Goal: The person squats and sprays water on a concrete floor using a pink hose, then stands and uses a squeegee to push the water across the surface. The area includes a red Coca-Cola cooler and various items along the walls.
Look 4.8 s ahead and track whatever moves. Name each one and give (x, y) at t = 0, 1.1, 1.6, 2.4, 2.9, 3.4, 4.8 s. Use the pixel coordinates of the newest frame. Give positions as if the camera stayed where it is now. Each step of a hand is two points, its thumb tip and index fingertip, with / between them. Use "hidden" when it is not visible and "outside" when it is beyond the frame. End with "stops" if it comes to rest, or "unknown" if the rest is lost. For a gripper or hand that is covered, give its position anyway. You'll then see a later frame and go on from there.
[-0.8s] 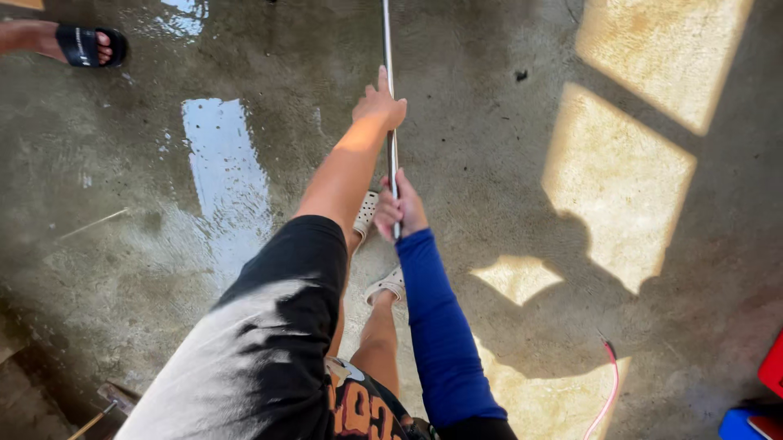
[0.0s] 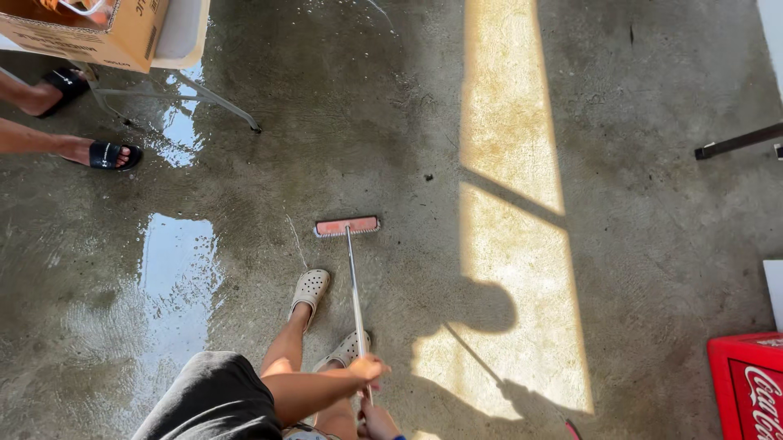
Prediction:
long-handled pink squeegee brush: (355, 291) (336, 361) (331, 425) outside outside outside outside
left hand: (396, 367)/(386, 358) (322, 410)/(324, 392) outside outside outside outside outside
right hand: (367, 383)/(362, 403) (316, 436)/outside outside outside outside outside outside

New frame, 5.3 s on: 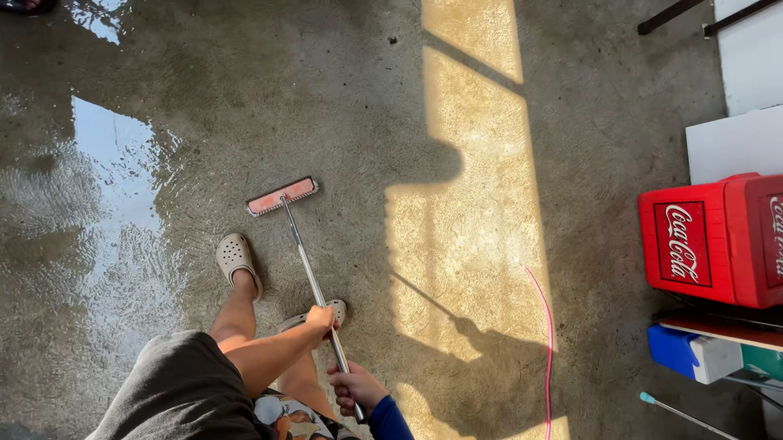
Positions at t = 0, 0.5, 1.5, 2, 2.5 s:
long-handled pink squeegee brush: (308, 269) (293, 216) (209, 143) (148, 61) outside
left hand: (335, 302)/(339, 315) (325, 258)/(318, 240) (156, 38)/(153, 52) outside outside
right hand: (332, 381)/(331, 373) (314, 296)/(309, 284) (344, 240)/(361, 235) (345, 147)/(354, 148) (339, 35)/(349, 43)

